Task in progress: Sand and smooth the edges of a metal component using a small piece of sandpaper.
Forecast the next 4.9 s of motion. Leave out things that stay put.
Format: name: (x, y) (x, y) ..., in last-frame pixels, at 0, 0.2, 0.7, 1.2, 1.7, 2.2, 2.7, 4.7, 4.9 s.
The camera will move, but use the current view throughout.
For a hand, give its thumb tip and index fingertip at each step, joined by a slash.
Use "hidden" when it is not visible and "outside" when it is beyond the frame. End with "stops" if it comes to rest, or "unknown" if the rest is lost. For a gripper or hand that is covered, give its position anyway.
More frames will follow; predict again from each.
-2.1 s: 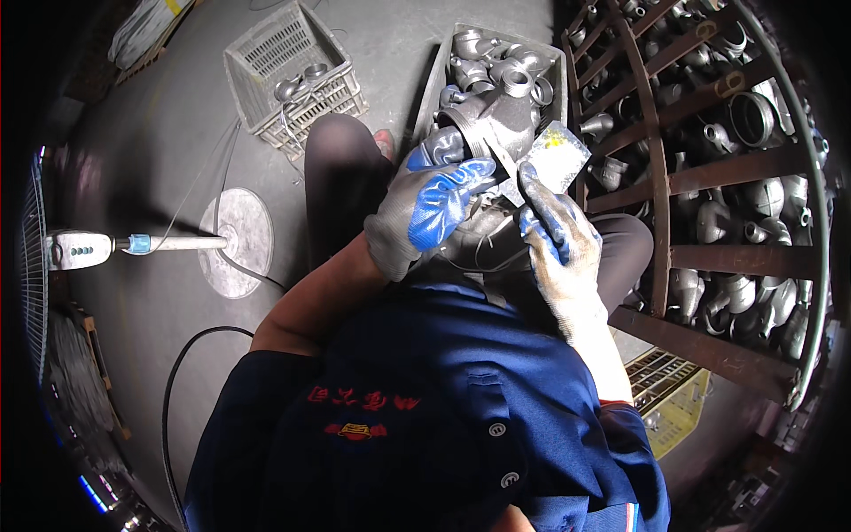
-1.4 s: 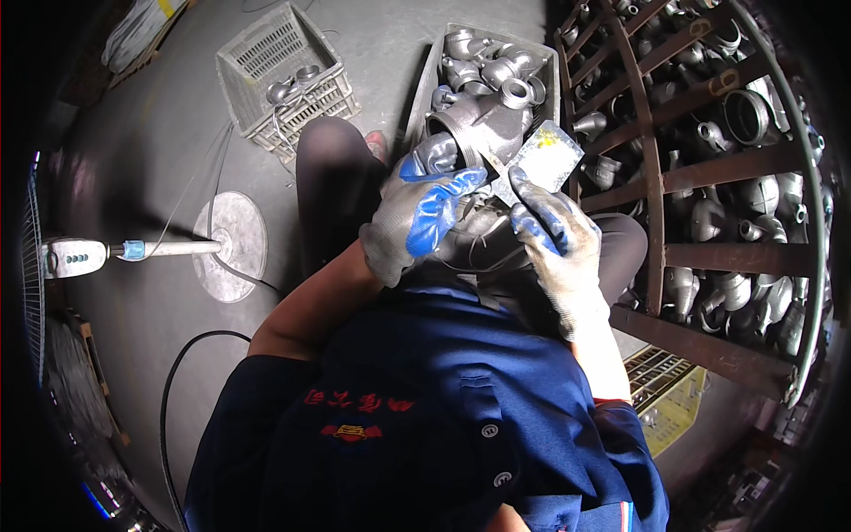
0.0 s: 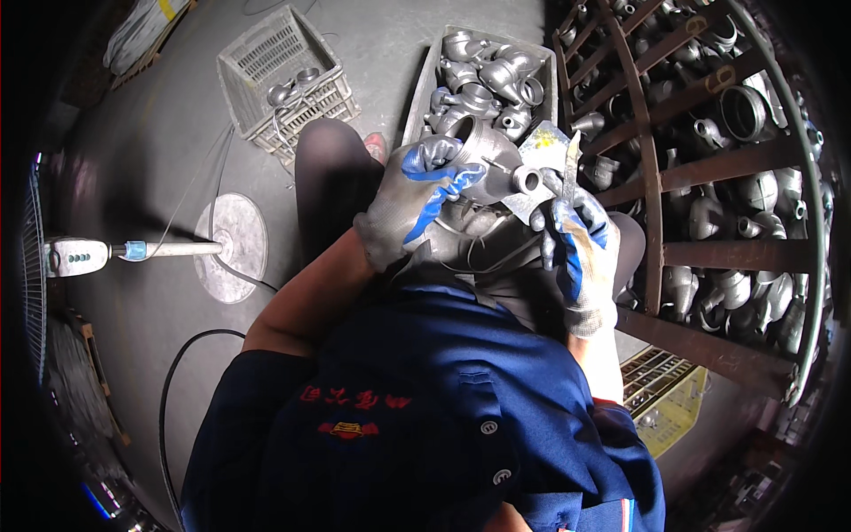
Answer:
silver cast metal valve housing: (489, 162) (501, 166) (504, 174) (466, 149) (462, 154) (466, 156) (471, 158) (490, 178) (482, 181)
thin flat metal scraper blade: (572, 165) (605, 189) (612, 173) (590, 165) (511, 151) (505, 155) (511, 163) (542, 153) (540, 130)
left hand: (470, 177)/(469, 160) (470, 181)/(475, 144) (417, 134)/(463, 114) (430, 128)/(483, 124) (425, 120)/(471, 122) (468, 188)/(472, 131) (478, 189)/(443, 130) (471, 160)/(498, 139) (457, 145)/(502, 138)
right hand: (556, 203)/(547, 181) (542, 210)/(567, 163) (535, 189)/(546, 159) (524, 182)/(540, 139) (529, 206)/(535, 165) (529, 202)/(527, 174) (543, 206)/(535, 187) (506, 174)/(524, 127) (510, 178)/(509, 138)

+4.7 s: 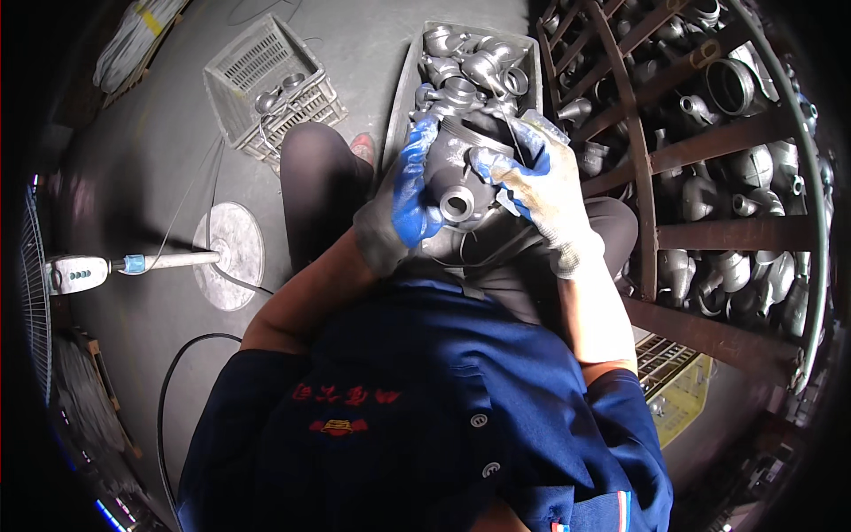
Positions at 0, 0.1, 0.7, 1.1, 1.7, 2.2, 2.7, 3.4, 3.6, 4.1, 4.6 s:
silver cast metal valve housing: (465, 170) (458, 173) (446, 150) (445, 147) (444, 151) (446, 152) (449, 154) (458, 163) (457, 164) (452, 135) (386, 114)
thin flat metal scraper blade: (517, 141) (513, 117) (528, 122) (483, 169) (495, 193) (498, 194) (494, 192) (527, 133) (525, 156) (498, 134) (470, 111)
left hand: (442, 153)/(472, 130) (427, 140)/(476, 129) (403, 121)/(477, 132) (420, 133)/(471, 130) (400, 136)/(466, 123) (419, 155)/(472, 131) (446, 163)/(466, 118) (433, 140)/(478, 129) (424, 130)/(477, 130) (400, 111)/(451, 103) (339, 92)/(386, 78)
right hand: (481, 165)/(497, 115) (485, 168)/(483, 128) (537, 169)/(541, 125) (509, 217)/(502, 187) (521, 224)/(511, 201) (525, 222)/(518, 196) (518, 219)/(510, 190) (491, 175)/(506, 126) (484, 184)/(505, 129) (516, 131)/(515, 106) (432, 137)/(450, 91)

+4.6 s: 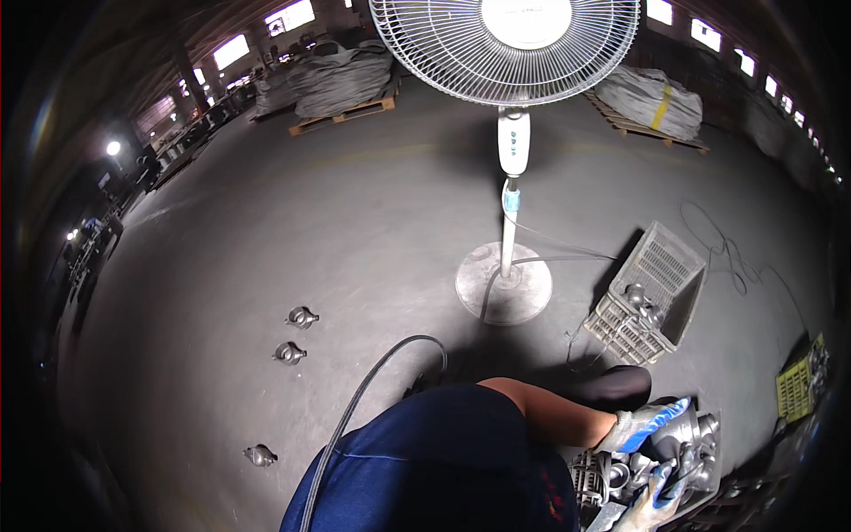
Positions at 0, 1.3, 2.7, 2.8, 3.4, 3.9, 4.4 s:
silver cast metal valve housing: (673, 434) (693, 445) (702, 471) stops
thin flat metal scraper blade: (681, 481) hidden (702, 514) stops
left hand: (686, 401)/(691, 420) (698, 422)/(698, 422) (711, 440)/(715, 445) (712, 439)/(716, 446) (711, 439)/(717, 445) (718, 441)/(727, 445) (718, 441)/(728, 444)
right hand: (666, 468)/(689, 464) (677, 448)/(698, 435) (687, 507)/(694, 498) stops

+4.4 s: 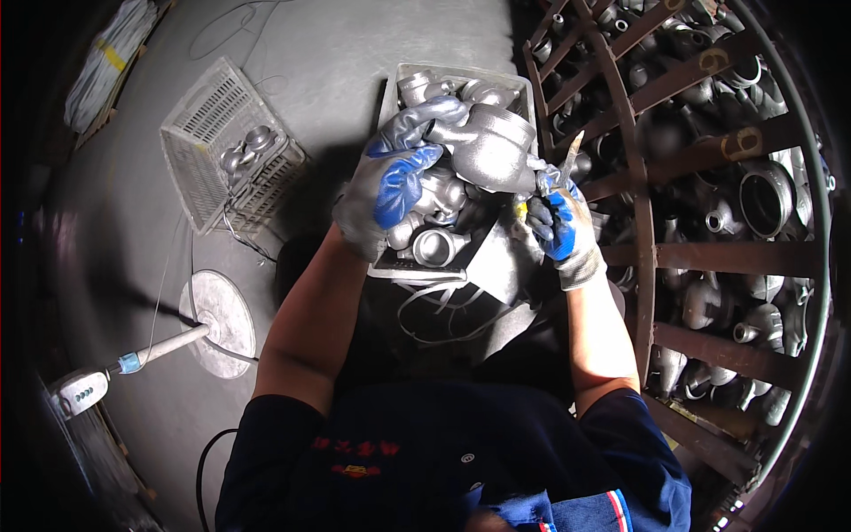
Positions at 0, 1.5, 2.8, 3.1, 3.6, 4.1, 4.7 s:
silver cast metal valve housing: (491, 148) (485, 152) (474, 169) (634, 137) hidden hidden hidden
thin flat metal scraper blade: (569, 160) (562, 160) hidden (709, 38) (622, 126) (556, 187) (552, 174)
left hand: (431, 149)/(455, 106) (423, 142)/(442, 114) (418, 142)/(436, 133) (432, 127)/(457, 135) (396, 130)/(420, 126) (441, 213)/(427, 199) (433, 215)/(430, 215)
right hand: (545, 178)/(532, 162) (552, 174)/(537, 192) (537, 167)/(530, 147) (701, 101)/(686, 85) unknown

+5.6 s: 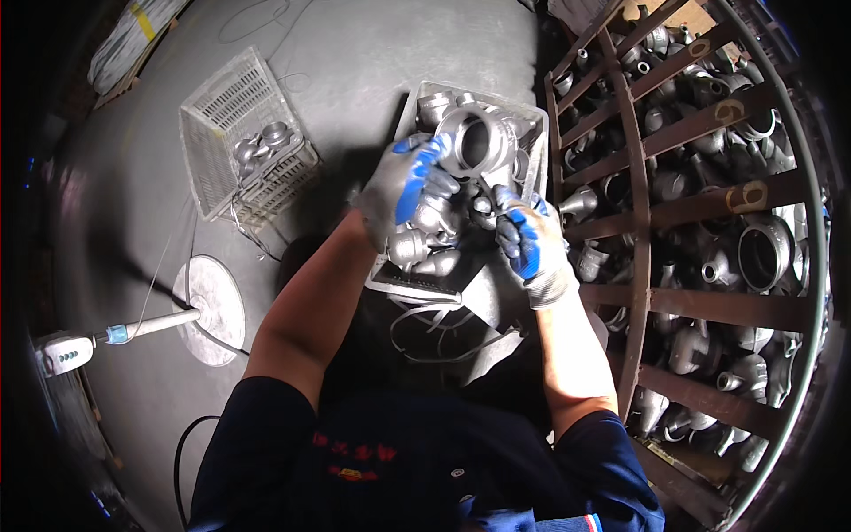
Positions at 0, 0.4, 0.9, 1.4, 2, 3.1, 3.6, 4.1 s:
thin flat metal scraper blade: (529, 186) (536, 182) (544, 177) (552, 176) (549, 174) (554, 170) (503, 169) (493, 178)
silver cast metal valve housing: (475, 142) (449, 153) (458, 167) (456, 181) (473, 158) (474, 172) (454, 166) (454, 166)
left hand: (441, 147)/(453, 145) (418, 112)/(451, 106) (403, 125)/(447, 98) (412, 129)/(454, 103) (427, 125)/(457, 110) (456, 197)/(476, 181) (458, 188)/(463, 143) (467, 193)/(465, 139)
right hand: (507, 198)/(499, 198) (510, 199)/(488, 200) (503, 209)/(505, 182) (509, 212)/(512, 179) (533, 196)/(514, 203) (532, 189)/(524, 178) (517, 225)/(524, 184) (504, 226)/(508, 192)

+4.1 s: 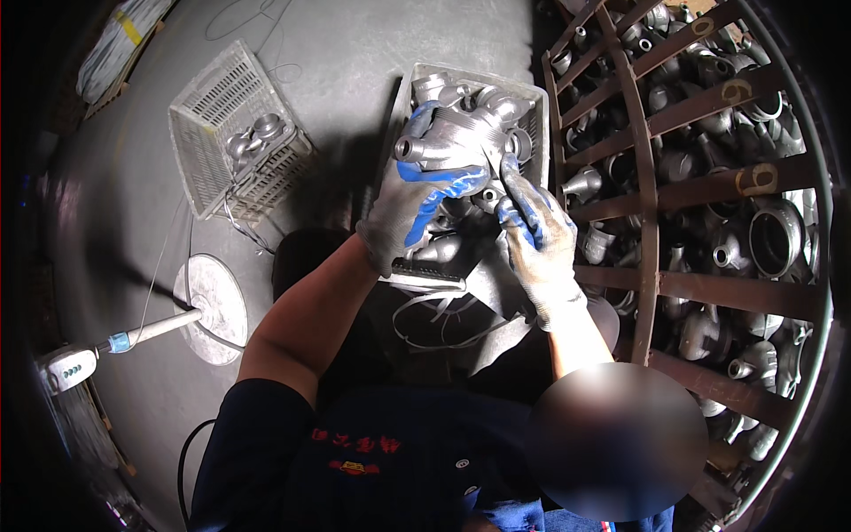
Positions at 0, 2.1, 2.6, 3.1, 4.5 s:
thin flat metal scraper blade: (495, 160) (508, 192) (503, 179) (502, 174) (536, 165)
left hand: (468, 177)/(463, 120) (463, 202)/(466, 128) (464, 208)/(477, 174) (459, 208)/(468, 172) (442, 176)/(458, 151)
right hand: (508, 210)/(511, 174) (536, 214)/(521, 198) (518, 213)/(518, 185) (519, 206)/(520, 185) (556, 204)/(545, 180)

